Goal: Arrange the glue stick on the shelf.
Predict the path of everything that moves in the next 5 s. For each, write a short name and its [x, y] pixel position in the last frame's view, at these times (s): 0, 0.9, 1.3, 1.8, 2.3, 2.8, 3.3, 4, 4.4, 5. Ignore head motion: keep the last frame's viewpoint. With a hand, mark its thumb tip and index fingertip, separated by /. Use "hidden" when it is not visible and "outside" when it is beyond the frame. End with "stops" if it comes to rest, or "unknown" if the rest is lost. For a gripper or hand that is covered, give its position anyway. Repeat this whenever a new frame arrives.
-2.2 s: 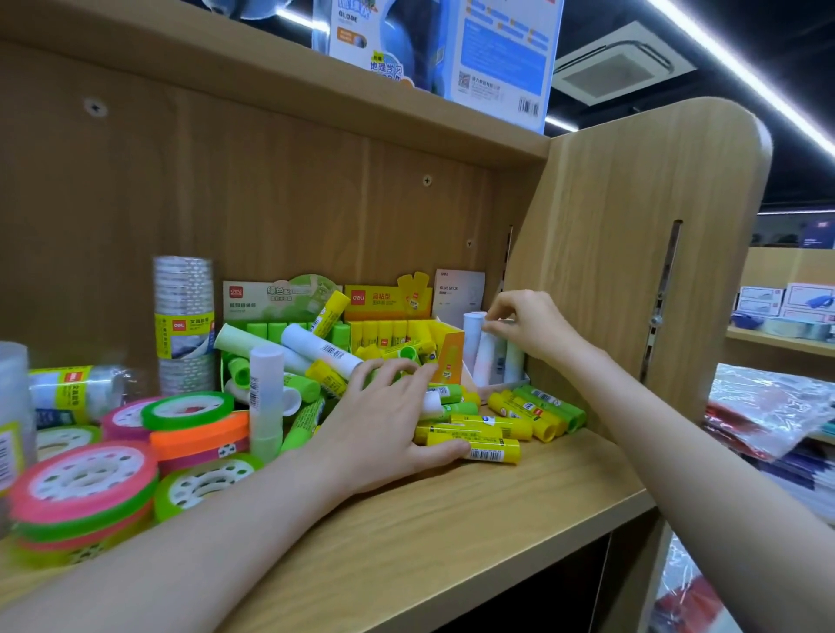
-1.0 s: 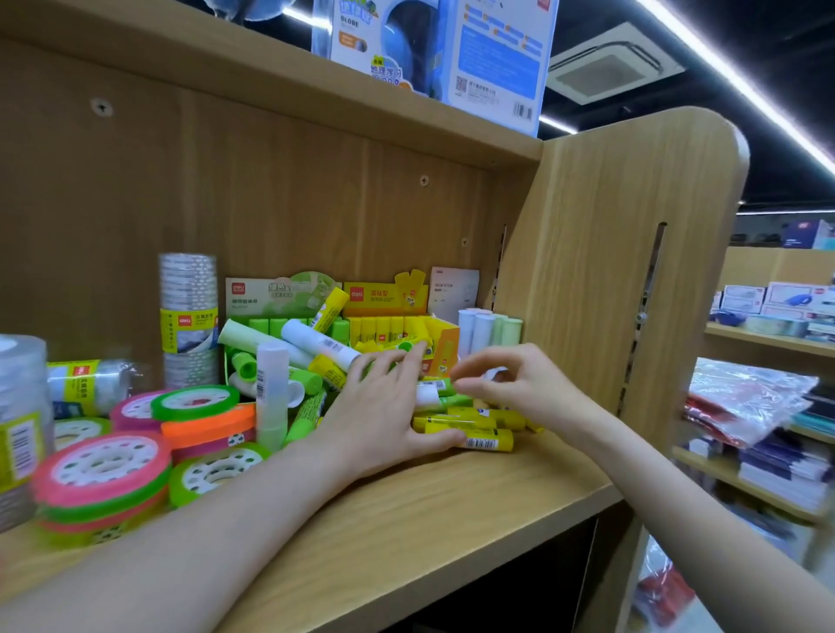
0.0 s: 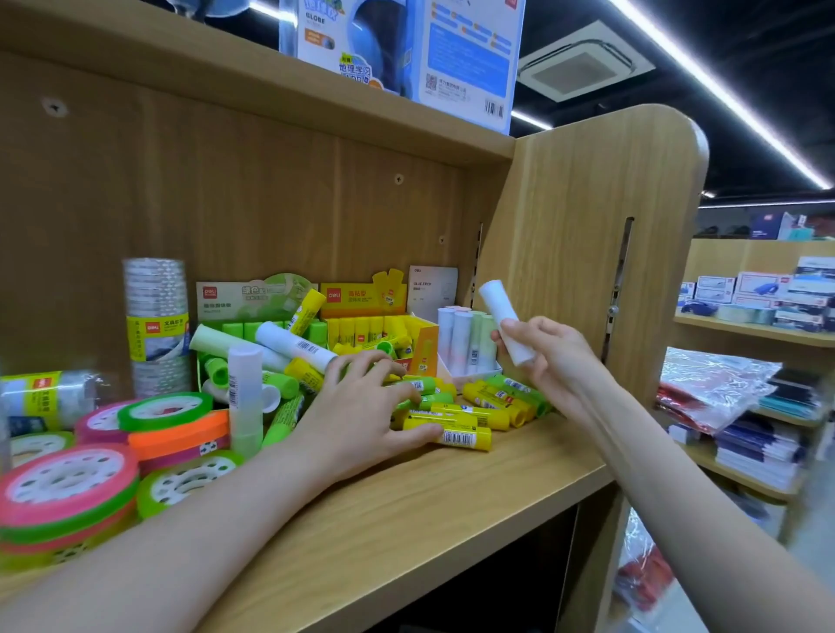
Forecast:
pale blue glue stick: [506, 322] [455, 277] [434, 284] [441, 319] [436, 319] [434, 317] [436, 322] hidden hidden hidden
pale blue glue stick with barcode: [296, 347] [296, 347] [296, 347] [296, 347] [296, 347] [296, 347] [296, 347] [296, 347] [296, 347] [363, 316]
pale green glue stick with white base: [245, 399] [245, 399] [245, 399] [245, 399] [245, 399] [245, 399] [245, 399] [245, 399] [249, 383] [229, 329]
left hand: [451, 436]/[427, 387] [440, 426]/[425, 387] [440, 426]/[425, 391] [442, 426]/[424, 389] [442, 425]/[425, 387] [443, 427]/[426, 389] [441, 417]/[412, 416] [412, 444]/[377, 430] [269, 392]/[251, 330] [257, 334]/[291, 276]
right hand: [500, 325]/[526, 335] [455, 257]/[451, 234] [432, 274]/[443, 255] [462, 298]/[439, 298] [432, 304]/[439, 300] [433, 303]/[434, 303] [442, 307]/[438, 304] [457, 433]/[446, 408] [376, 397]/[371, 367] [399, 310]/[395, 311]

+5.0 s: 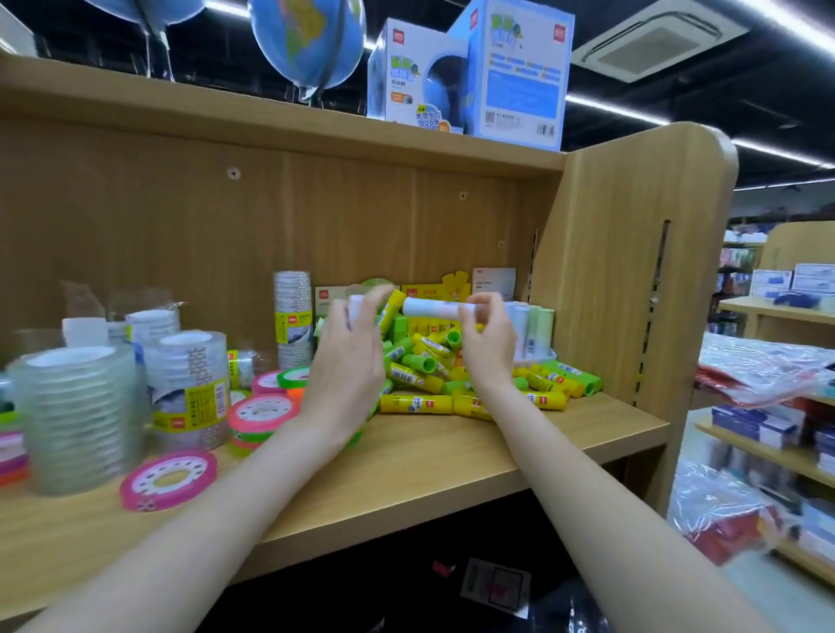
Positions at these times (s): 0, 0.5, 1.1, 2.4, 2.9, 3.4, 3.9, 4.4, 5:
pale blue glue stick with barcode: [438, 309] [551, 313] [537, 315] [529, 323] [529, 323] hidden hidden hidden hidden
pale green glue stick with white base: [356, 317] [478, 359] [475, 361] [476, 363] [532, 334] [546, 304] [497, 300] [493, 312] [494, 316]
left hand: [371, 322]/[391, 281] [503, 395]/[473, 387] [508, 383]/[494, 373] [504, 380]/[463, 330] [510, 392]/[504, 346] [508, 389]/[503, 369] [505, 388]/[503, 367] [506, 386]/[489, 385] [488, 396]/[482, 385]
right hand: [466, 305]/[463, 305] [552, 332]/[568, 333] [533, 316]/[535, 285] [479, 368]/[467, 357] [561, 316]/[562, 317] [535, 322]/[567, 276] [487, 306]/[497, 286] [493, 313]/[488, 291] [487, 308]/[485, 300]

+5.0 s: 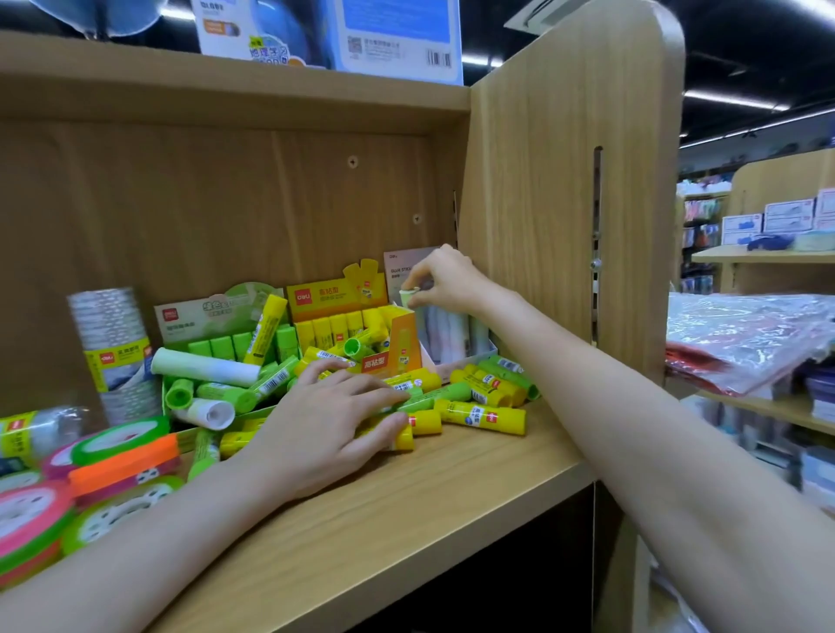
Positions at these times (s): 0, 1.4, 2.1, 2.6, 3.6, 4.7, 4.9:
pale green glue stick with white base: [411, 311] [426, 321] [427, 323] [426, 321] [423, 321] stops
left hand: [396, 424]/[398, 405] [442, 376]/[416, 382] [435, 351]/[439, 328] [425, 352]/[435, 330] stops
right hand: [403, 301]/[402, 290] [421, 304]/[420, 286] [418, 295]/[418, 284] [416, 305]/[416, 293] [408, 298]/[417, 283] [404, 298]/[412, 289] [410, 303]/[409, 286]

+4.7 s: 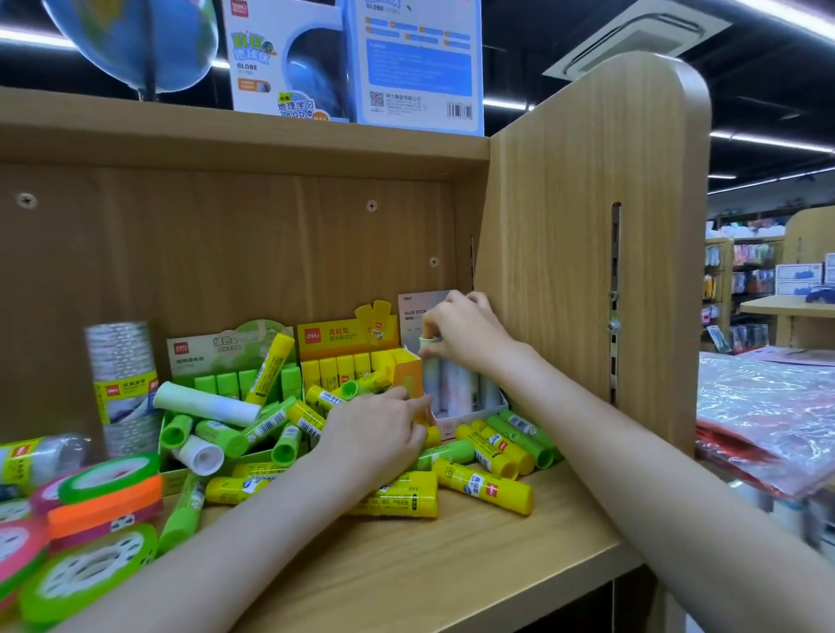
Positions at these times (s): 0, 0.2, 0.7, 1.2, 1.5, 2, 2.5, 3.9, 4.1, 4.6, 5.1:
left hand: [425, 405]/[441, 373] [423, 404]/[440, 373] [423, 402]/[443, 372] [423, 402]/[442, 377] [423, 402]/[442, 373] [426, 407]/[441, 374] [425, 419]/[439, 406] [417, 411]/[439, 389] stops
right hand: [414, 343]/[423, 333] [420, 348]/[421, 329] [423, 332]/[422, 328] [417, 336]/[419, 334] [418, 340]/[418, 335] [425, 333]/[424, 329] [422, 330]/[425, 328] [420, 347]/[424, 329] [428, 361]/[426, 337] [421, 356]/[429, 336] [412, 346]/[424, 329]

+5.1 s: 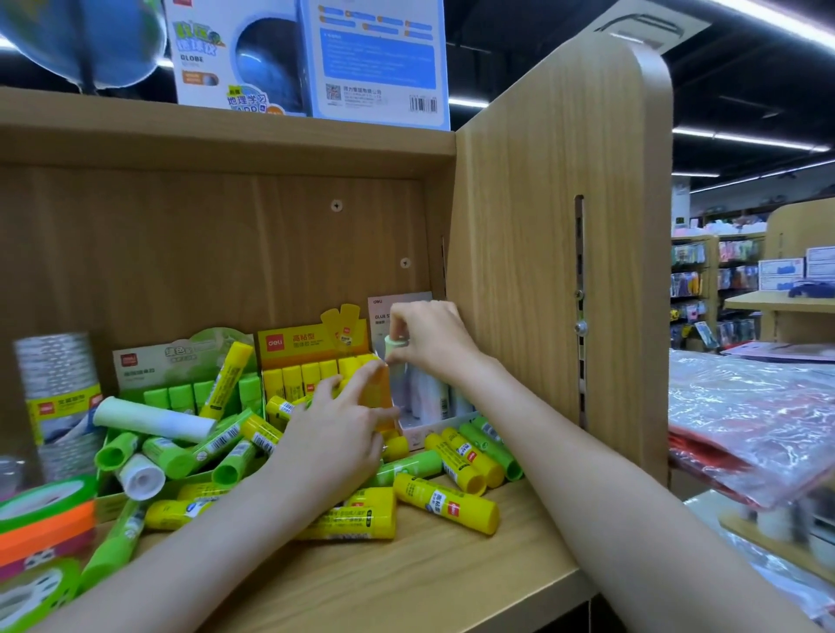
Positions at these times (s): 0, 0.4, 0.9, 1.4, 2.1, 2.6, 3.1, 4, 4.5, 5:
pale green glue stick: [154, 422] [154, 422] [154, 422] [154, 422] [154, 422] [154, 422] [217, 362] [373, 393] [411, 378] [401, 380]
pale pink glue stick with white base: [138, 475] [138, 475] [138, 475] [138, 475] [138, 475] [138, 475] [145, 480] [275, 469] [344, 463] [337, 460]
left hand: [383, 422]/[407, 399] [380, 422]/[407, 398] [381, 421]/[412, 397] [381, 422]/[408, 398] [328, 399]/[355, 401] [104, 519]/[144, 457] [122, 494]/[153, 442] [265, 485]/[279, 480] [350, 493]/[358, 435] [349, 483]/[346, 444]
right hand: [380, 352]/[392, 334] [388, 337]/[391, 335] [386, 333]/[390, 338] [393, 336]/[392, 335] [449, 419]/[444, 424] [167, 411]/[166, 391] [212, 373]/[224, 345] [388, 404]/[410, 412] [412, 366]/[412, 332] [397, 347]/[407, 336]

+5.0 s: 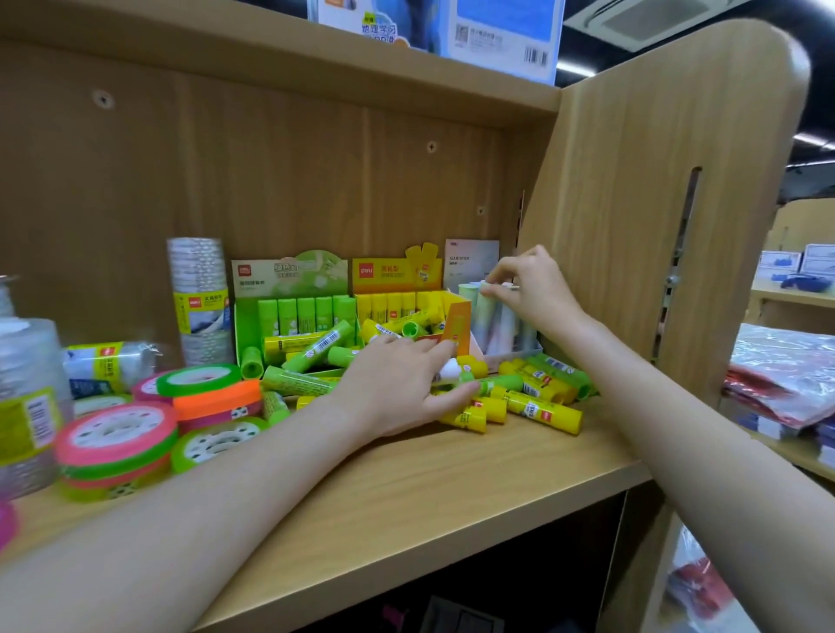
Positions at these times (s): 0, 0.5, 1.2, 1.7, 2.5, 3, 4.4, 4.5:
pale pink glue stick with white base: [449, 369] [445, 370] [499, 357] [524, 300] [491, 319] [491, 321] stops
left hand: [478, 383]/[447, 359] [484, 381]/[453, 319] [449, 403]/[437, 365] [464, 409]/[468, 371] [461, 406]/[462, 374] stops
right hand: [480, 286]/[487, 278] [486, 289]/[479, 274] [529, 319]/[517, 321] [526, 317]/[533, 305] [483, 300]/[484, 285] [486, 283]/[483, 284] [476, 300]/[482, 296] [475, 297]/[481, 293]

